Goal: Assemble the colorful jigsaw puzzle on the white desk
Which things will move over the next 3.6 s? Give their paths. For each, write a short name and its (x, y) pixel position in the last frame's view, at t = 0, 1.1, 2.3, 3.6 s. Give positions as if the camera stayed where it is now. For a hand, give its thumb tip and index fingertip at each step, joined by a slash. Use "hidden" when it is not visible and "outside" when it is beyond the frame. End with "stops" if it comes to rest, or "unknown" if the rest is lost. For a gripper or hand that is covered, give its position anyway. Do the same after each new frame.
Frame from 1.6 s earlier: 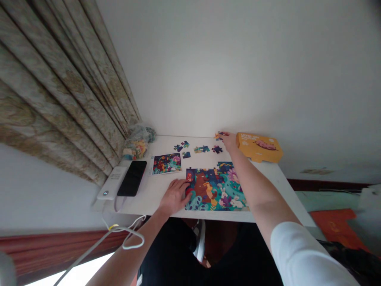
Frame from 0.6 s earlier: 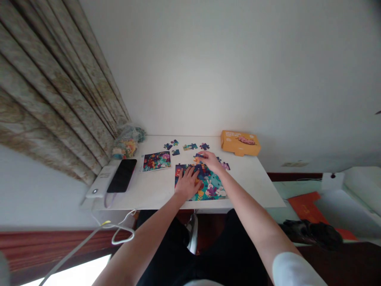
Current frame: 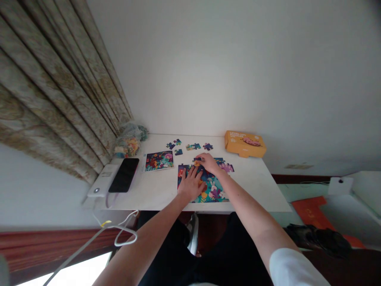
dark navy puzzle piece: (170, 145) (173, 145) (183, 149) (189, 159)
left hand: (204, 182)/(203, 172) (173, 148)/(170, 141) (184, 150)/(178, 142) (189, 160)/(190, 156)
right hand: (197, 161)/(195, 159) (208, 174)/(206, 169) stops

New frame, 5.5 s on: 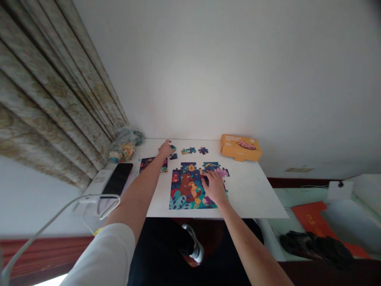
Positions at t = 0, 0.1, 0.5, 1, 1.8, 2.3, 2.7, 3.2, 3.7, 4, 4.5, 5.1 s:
blue and green puzzle piece: (173, 148) (173, 147) (181, 149) (212, 184) (233, 191) (231, 189) stops
blue corner puzzle piece: (174, 156) (174, 156) (174, 156) (174, 156) (174, 156) (174, 156) (174, 156) (174, 156) (174, 156) (174, 157) (174, 157) (179, 164)
left hand: (174, 151)/(172, 142) (174, 151)/(172, 142) (181, 155)/(183, 145) (206, 194)/(211, 188) (216, 206)/(216, 193) (216, 205)/(216, 193) (216, 205)/(216, 194) (216, 205)/(215, 193) (212, 198)/(214, 196) (181, 165)/(184, 158) (172, 159)/(173, 153) (178, 163)/(178, 164)
right hand: (204, 178)/(202, 175) (204, 178)/(202, 175) (206, 174)/(206, 174) (212, 187)/(212, 180) (233, 191)/(234, 186) (229, 188)/(230, 185) (229, 189)/(231, 185) (235, 183)/(235, 186) (238, 187)/(235, 189) (235, 189)/(233, 190) (235, 188)/(233, 190) (228, 187)/(228, 186)

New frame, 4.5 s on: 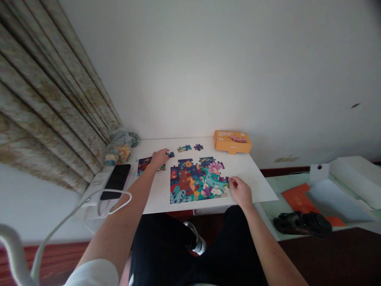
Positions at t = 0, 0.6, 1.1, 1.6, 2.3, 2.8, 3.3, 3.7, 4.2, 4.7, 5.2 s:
blue corner puzzle piece: (171, 155) (176, 161) (189, 179) (190, 186) (225, 164) (219, 157) stops
dark purple corner puzzle piece: (198, 147) (198, 147) (198, 147) (198, 147) (198, 147) (198, 147) (198, 147) (198, 147) (198, 147) (200, 145) (205, 156)
left hand: (169, 157)/(169, 151) (175, 160)/(175, 161) (188, 182)/(184, 175) (191, 183)/(188, 178) (218, 175)/(216, 167) (217, 175)/(215, 168) (217, 176)/(216, 168) (216, 175)/(215, 168) (204, 159)/(206, 154) (200, 148)/(200, 145) (205, 159)/(206, 156)
right hand: (230, 179)/(228, 181) (224, 177)/(223, 177) (190, 182)/(192, 181) (191, 183)/(195, 185) (227, 165)/(229, 161) (217, 156)/(216, 155) (217, 163)/(214, 160) (215, 166)/(213, 162) (217, 177)/(217, 170) stops

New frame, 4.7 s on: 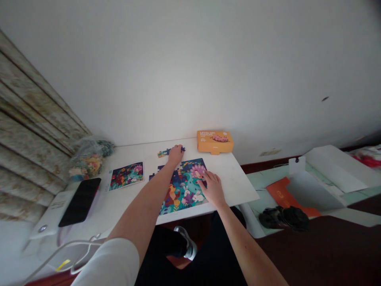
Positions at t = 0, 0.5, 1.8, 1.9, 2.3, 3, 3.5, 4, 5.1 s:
dark purple corner puzzle piece: (182, 149) (185, 162) (154, 171) stops
pink and purple puzzle piece: hidden (180, 151) (180, 151) (180, 151) (180, 151) (180, 150) (184, 149) (202, 166) (208, 173)
left hand: (182, 152)/(183, 148) (186, 165)/(187, 161) (158, 179)/(160, 174) (160, 180)/(160, 174) (163, 191)/(163, 180) (160, 191)/(163, 183) (160, 191)/(162, 183) (160, 190)/(162, 182) (199, 194)/(199, 183)
right hand: (199, 180)/(200, 175) (199, 181)/(200, 175) (200, 181)/(201, 176) (200, 181)/(201, 176) (201, 181)/(201, 176) (179, 153)/(182, 146) (180, 151)/(183, 148) (198, 170)/(202, 164) (205, 176)/(206, 171)

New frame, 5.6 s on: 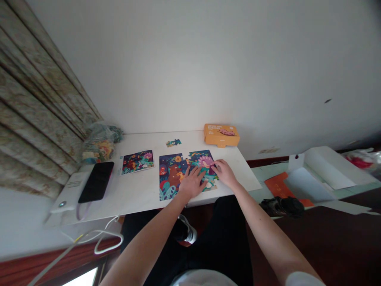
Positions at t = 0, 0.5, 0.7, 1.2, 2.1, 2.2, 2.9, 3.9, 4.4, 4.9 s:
green and yellow puzzle piece: (170, 144) (170, 144) (170, 144) (170, 143) (191, 167) (194, 172) (213, 184) (219, 181) stops
left hand: (207, 181)/(207, 172) (188, 156)/(191, 152) (171, 145)/(172, 138) (170, 146)/(169, 140) (192, 162)/(187, 164) (196, 168)/(191, 169) (212, 182)/(210, 182) (204, 183)/(204, 175) (213, 194)/(217, 186) (214, 194)/(218, 186)
right hand: (212, 167)/(210, 165) (210, 172)/(208, 169) (210, 172)/(208, 169) (210, 171)/(208, 169) (212, 171)/(210, 168) (212, 172)/(210, 168) (215, 188)/(212, 181) (221, 185)/(217, 182) (222, 185)/(217, 183) (219, 181)/(216, 179)

